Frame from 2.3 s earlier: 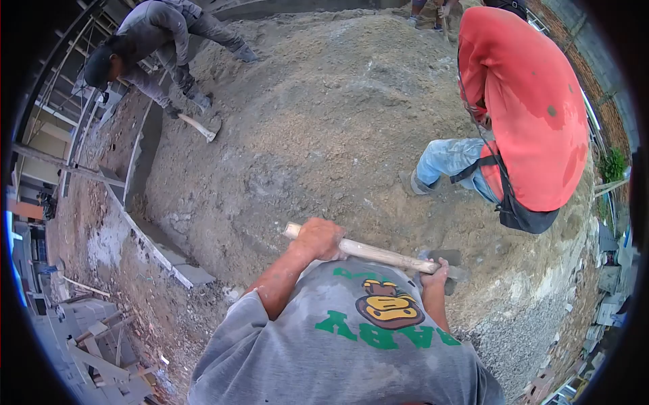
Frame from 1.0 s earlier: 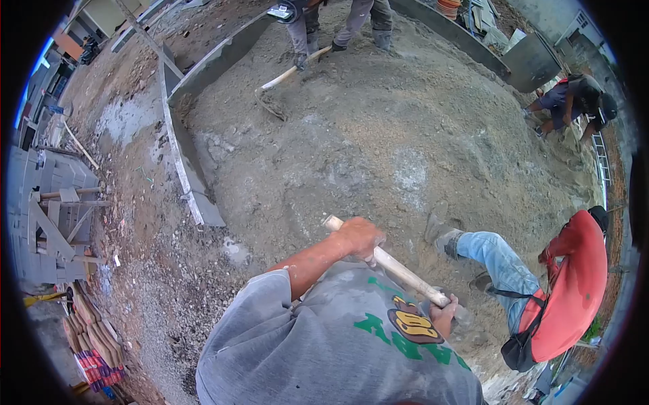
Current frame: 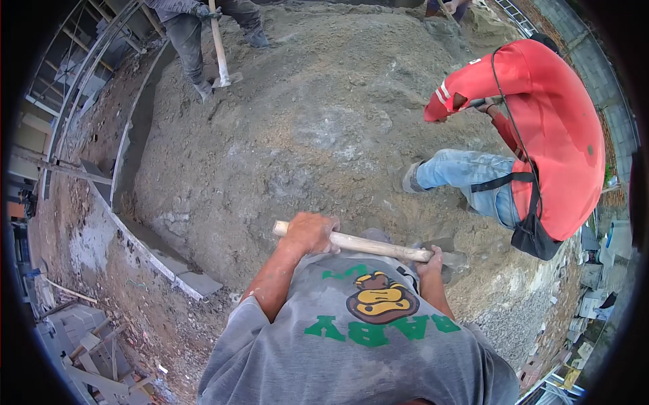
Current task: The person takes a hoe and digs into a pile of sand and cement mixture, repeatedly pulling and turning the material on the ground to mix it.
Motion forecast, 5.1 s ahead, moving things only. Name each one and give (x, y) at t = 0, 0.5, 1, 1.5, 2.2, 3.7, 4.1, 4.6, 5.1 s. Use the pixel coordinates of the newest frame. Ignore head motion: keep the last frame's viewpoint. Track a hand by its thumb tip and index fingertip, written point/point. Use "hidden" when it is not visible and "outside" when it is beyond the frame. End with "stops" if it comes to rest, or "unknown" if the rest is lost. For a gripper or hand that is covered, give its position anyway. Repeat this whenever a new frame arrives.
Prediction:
wooden-handled hoe: (377, 248) (381, 247) (376, 245) (373, 251) (369, 235) (309, 228) (311, 235) (312, 228) (326, 234)
left hand: (335, 251)/(332, 232) (336, 248)/(334, 228) (336, 244)/(332, 225) (322, 222)/(314, 214) (296, 232)/(287, 207) (284, 290)/(279, 276) (281, 286)/(277, 270) (283, 288)/(275, 271) (312, 295)/(301, 283)
right hand: (433, 246)/(428, 247) (431, 244)/(426, 246) (429, 247)/(425, 248) (425, 248)/(422, 250) (431, 230)/(427, 232) (320, 190)/(322, 194) (331, 192)/(332, 196) (325, 191)/(327, 194) (335, 185)/(336, 189)

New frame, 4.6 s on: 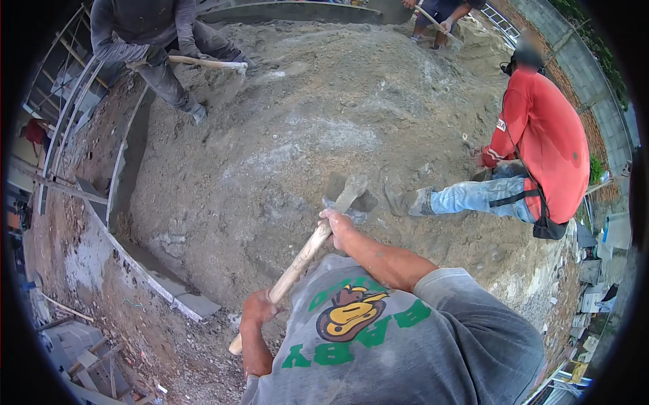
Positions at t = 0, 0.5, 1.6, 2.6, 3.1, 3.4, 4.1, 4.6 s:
wooden-handled hoe: (309, 251) (323, 256) (241, 266) (258, 304) (254, 289) (254, 282) (276, 214) (276, 212)
left hand: (283, 309)/(275, 293) (313, 315)/(301, 304) (242, 319)/(237, 315) (260, 331)/(256, 331) (251, 323)/(245, 322) (253, 317)/(245, 315) (266, 251)/(257, 247) (260, 241)/(255, 238)
right hand: (321, 214)/(323, 217) (330, 209)/(331, 212) (262, 184)/(269, 190) (263, 211)/(267, 207) (294, 85)/(298, 69) (300, 81)/(304, 70) (299, 128)/(302, 124) (288, 123)/(288, 128)

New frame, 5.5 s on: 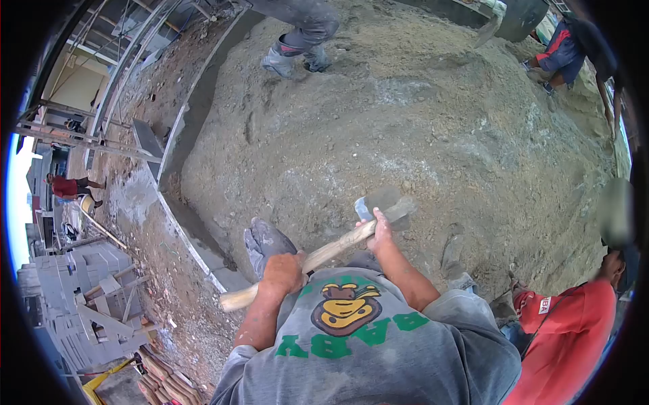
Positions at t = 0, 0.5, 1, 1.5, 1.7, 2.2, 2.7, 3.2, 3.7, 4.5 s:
wooden-handled hoe: (333, 249) (271, 177) (245, 101) (378, 79) (353, 124) (317, 128) (220, 153) (402, 94) (351, 125) (270, 133)
left hand: (302, 275)/(298, 262) (229, 200)/(236, 186) (181, 144)/(184, 139) (309, 107)/(310, 105) (309, 134)/(306, 133) (267, 136)/(266, 136) (171, 165)/(171, 162) (337, 113)/(340, 115) (303, 131)/(299, 133) (201, 151)/(204, 150)
right hand: (374, 209)/(366, 214) (312, 148)/(315, 152) (282, 74)/(285, 78) (422, 63)/(423, 69) (383, 118)/(382, 121) (349, 125)/(349, 127) (221, 145)/(220, 147) (427, 84)/(425, 88) (373, 124)/(372, 126) (271, 120)/(272, 122)

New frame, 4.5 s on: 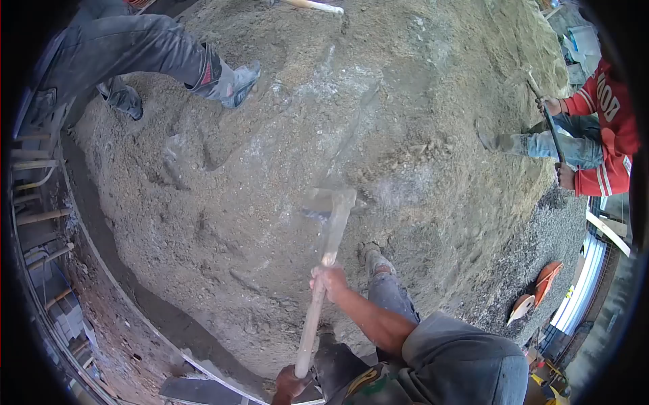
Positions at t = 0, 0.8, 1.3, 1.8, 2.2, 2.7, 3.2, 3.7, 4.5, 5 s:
wooden-handled hoe: (324, 275) (326, 209) (275, 378) (393, 200) (436, 73) (393, 148) (278, 342) (323, 295) (372, 103) (310, 267)
left hand: (314, 378)/(304, 372) (334, 301)/(323, 302) outside (369, 326)/(360, 323) (435, 103)/(431, 118) (397, 211)/(393, 223) (289, 402)/(281, 397) (321, 380)/(311, 373) (384, 161)/(380, 178) (306, 345)/(298, 343)
right hand: (316, 271)/(318, 270) (321, 182)/(321, 184) (265, 374)/(267, 373) (383, 188)/(385, 187) (429, 48)/(430, 52) (386, 132)/(394, 136) (270, 330)/(272, 329) (314, 286)/(316, 286) (364, 115)/(369, 120) (307, 222)/(309, 222)

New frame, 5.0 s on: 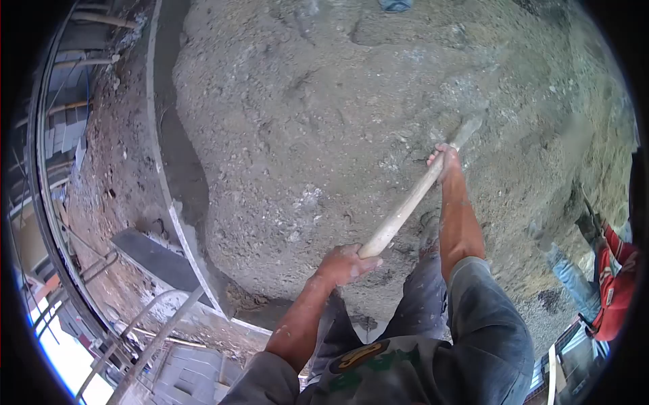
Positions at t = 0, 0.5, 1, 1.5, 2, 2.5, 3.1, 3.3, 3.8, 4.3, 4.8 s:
wooden-handled hoe: (426, 183) (244, 256) (554, 158) (526, 177) (447, 208) (299, 295) (544, 93) (492, 91) (386, 212) (517, 182) (586, 162)
left hand: (375, 263)/(357, 257) (207, 315)/(201, 310) (464, 241)/(450, 227) (514, 220)/(499, 225) (386, 281)/(366, 270) (268, 371)/(261, 363) (497, 141)/(483, 132) (477, 159)/(460, 157) (339, 307)/(325, 298) unknown
right hand: (436, 144)/(435, 146) (247, 233)/(250, 233) (562, 145)/(560, 146) (526, 161)/(525, 164) (458, 181)/(456, 183) (294, 293)/(298, 293) (549, 79)/(548, 80) (492, 69)/(491, 71) (389, 186)/(388, 189) unknown

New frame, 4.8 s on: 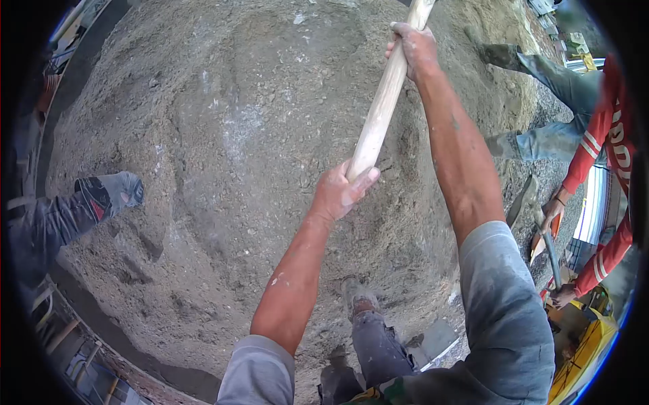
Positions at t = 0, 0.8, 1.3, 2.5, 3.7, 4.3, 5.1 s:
wooden-handled hoe: (398, 66) (311, 358) (329, 382) outside (272, 351) outside (383, 339)
left hand: (377, 184)/(364, 187) outside outside outside (309, 403)/(305, 398) outside (372, 393)/(361, 381)
right hand: (390, 35)/(400, 38) (303, 344)/(314, 338) (320, 396)/(322, 395) (307, 404)/(308, 402) (261, 326)/(264, 324) outside (363, 340)/(365, 336)

